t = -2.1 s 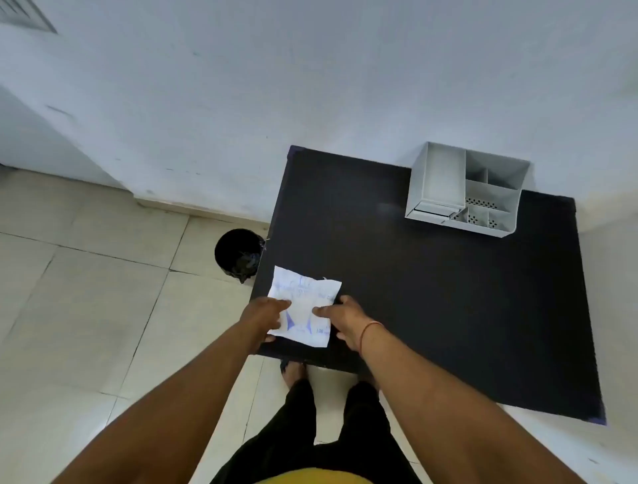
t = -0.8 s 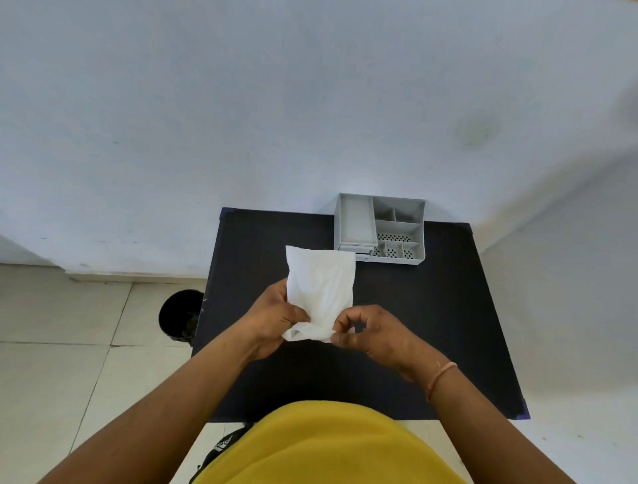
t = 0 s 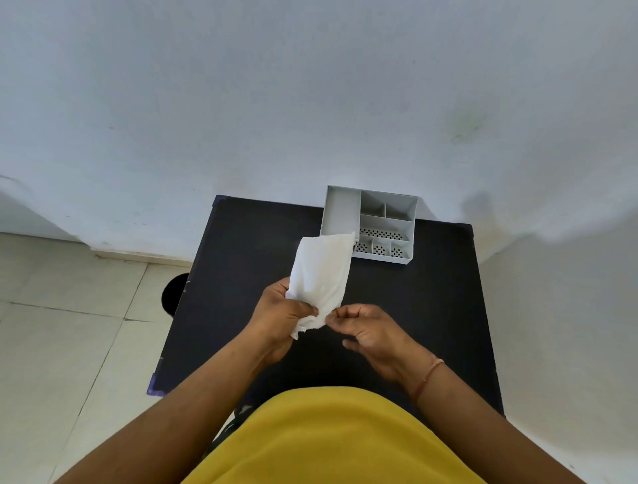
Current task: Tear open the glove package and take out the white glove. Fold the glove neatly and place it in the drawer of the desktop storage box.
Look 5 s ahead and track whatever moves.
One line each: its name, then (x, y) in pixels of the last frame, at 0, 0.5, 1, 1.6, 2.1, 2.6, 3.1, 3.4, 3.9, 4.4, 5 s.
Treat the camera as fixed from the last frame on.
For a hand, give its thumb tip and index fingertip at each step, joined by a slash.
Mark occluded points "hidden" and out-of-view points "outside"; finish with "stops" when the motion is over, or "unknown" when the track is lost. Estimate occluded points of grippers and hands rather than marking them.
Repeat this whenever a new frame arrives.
white paper glove package with blue print: (320, 280) (301, 294) (300, 289) (290, 325) (296, 320) (270, 344) (233, 323) (237, 316) (258, 332) (235, 334) (238, 338)
white glove: hidden hidden hidden hidden hidden hidden hidden hidden hidden (328, 335) (294, 314)
left hand: (317, 314)/(318, 284) (267, 277)/(287, 295) (305, 293)/(292, 275) (275, 310)/(270, 286) (278, 314)/(283, 292) (252, 335)/(257, 318) (173, 271)/(185, 266) (194, 311)/(216, 298) (223, 316)/(236, 310) (214, 323)/(212, 325) (264, 295)/(288, 295)
right hand: (325, 320)/(322, 319) (318, 294)/(316, 291) (302, 302)/(300, 277) (301, 312)/(319, 281) (310, 329)/(302, 328) (263, 346)/(281, 321) (234, 329)/(249, 302) (259, 325)/(263, 314) (273, 337)/(264, 323) (340, 339)/(351, 316) (302, 341)/(312, 325)

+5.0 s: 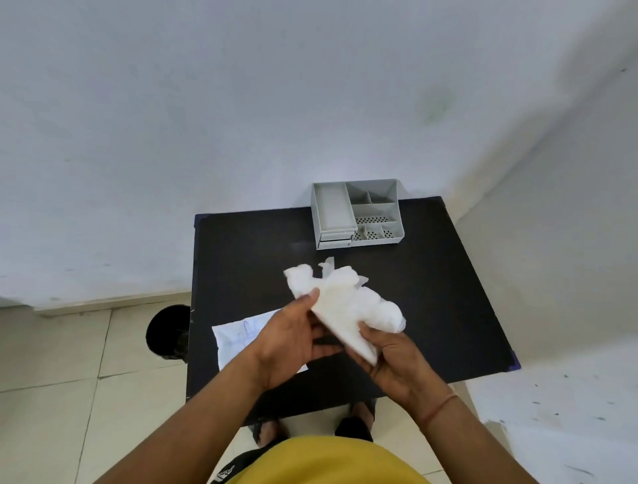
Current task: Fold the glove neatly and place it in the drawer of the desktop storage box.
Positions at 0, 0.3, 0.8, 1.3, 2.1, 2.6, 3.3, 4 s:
white glove: (346, 305) (357, 312) (379, 295) (426, 275) (399, 280) (382, 285) (375, 271) (376, 280)
left hand: (325, 292)/(334, 289) (320, 273)/(349, 272) (365, 284)/(363, 264) (400, 256)/(411, 253) (386, 274)/(375, 233) (357, 270)/(370, 261) (350, 263)/(368, 249) (377, 261)/(377, 256)
right hand: (358, 329)/(358, 313) (357, 330)/(359, 316) (389, 305)/(389, 283) (439, 285)/(432, 270) (409, 286)/(391, 274) (410, 260)/(378, 269) (393, 252)/(377, 250) (382, 259)/(368, 264)

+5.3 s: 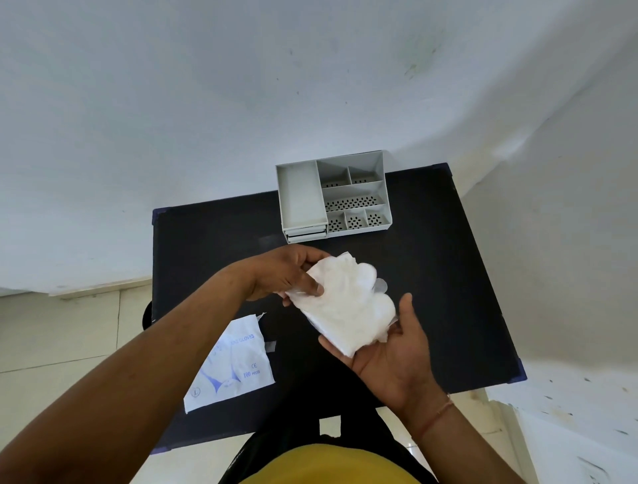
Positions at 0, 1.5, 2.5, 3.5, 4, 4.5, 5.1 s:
white glove: (345, 303) (367, 280) (314, 261) (307, 251) (312, 255) (315, 248) (307, 241)
small gray storage box drawer: (306, 232) (304, 233) (303, 251) stops
left hand: (319, 293)/(336, 271) (304, 242)/(306, 244) (297, 271)/(294, 263) (300, 275)/(297, 249) (296, 268)/(300, 250) (311, 269)/(305, 237) (312, 285)/(312, 245)
right hand: (392, 298)/(348, 297) (364, 295)/(373, 274) (313, 264)/(318, 256) (309, 270)/(314, 242) (344, 269)/(340, 260) (318, 267)/(316, 255) (315, 278)/(312, 240)

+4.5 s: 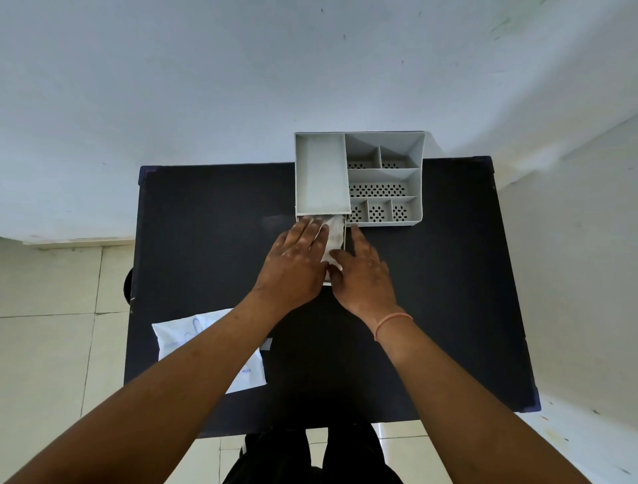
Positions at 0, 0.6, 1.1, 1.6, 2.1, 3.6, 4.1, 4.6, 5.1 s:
white glove: (332, 242) (323, 230) (320, 232) (328, 229) (324, 239) (325, 230) (326, 222) hidden hidden
small gray storage box drawer: (324, 250) (324, 250) (324, 250) (325, 243) (326, 242) (324, 233) (325, 225) stops
left hand: (325, 266)/(322, 227) (322, 282)/(327, 236) (320, 282)/(326, 241) (323, 269)/(324, 227) (315, 279)/(312, 241) (317, 251)/(315, 223) (311, 235)/(311, 230) (297, 240)/(303, 225) (266, 251)/(272, 249)
right hand: (334, 265)/(332, 249) (327, 276)/(329, 231) (338, 248)/(322, 218) (344, 278)/(333, 231) (340, 255)/(332, 224) (343, 259)/(335, 219) (350, 247)/(338, 220) (350, 235)/(340, 223) (317, 245)/(312, 237)

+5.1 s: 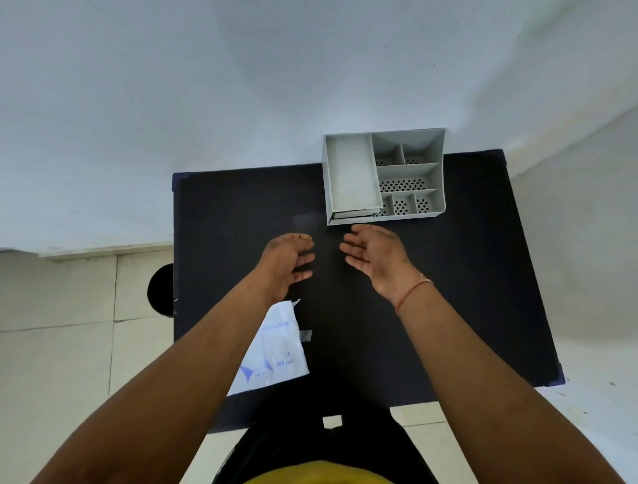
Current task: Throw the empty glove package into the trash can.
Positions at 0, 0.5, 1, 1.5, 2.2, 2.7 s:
white paper glove package with blue print: (264, 351) (255, 358) (285, 371) (261, 458) outside outside
left hand: (309, 246)/(314, 243) (265, 328)/(269, 320) (282, 332)/(262, 307) (252, 375)/(239, 348) outside outside/(7, 327)
right hand: (358, 238)/(350, 231) (283, 333)/(291, 322) (293, 317)/(286, 314) (279, 318)/(272, 321) (11, 423)/outside (67, 308)/(73, 294)

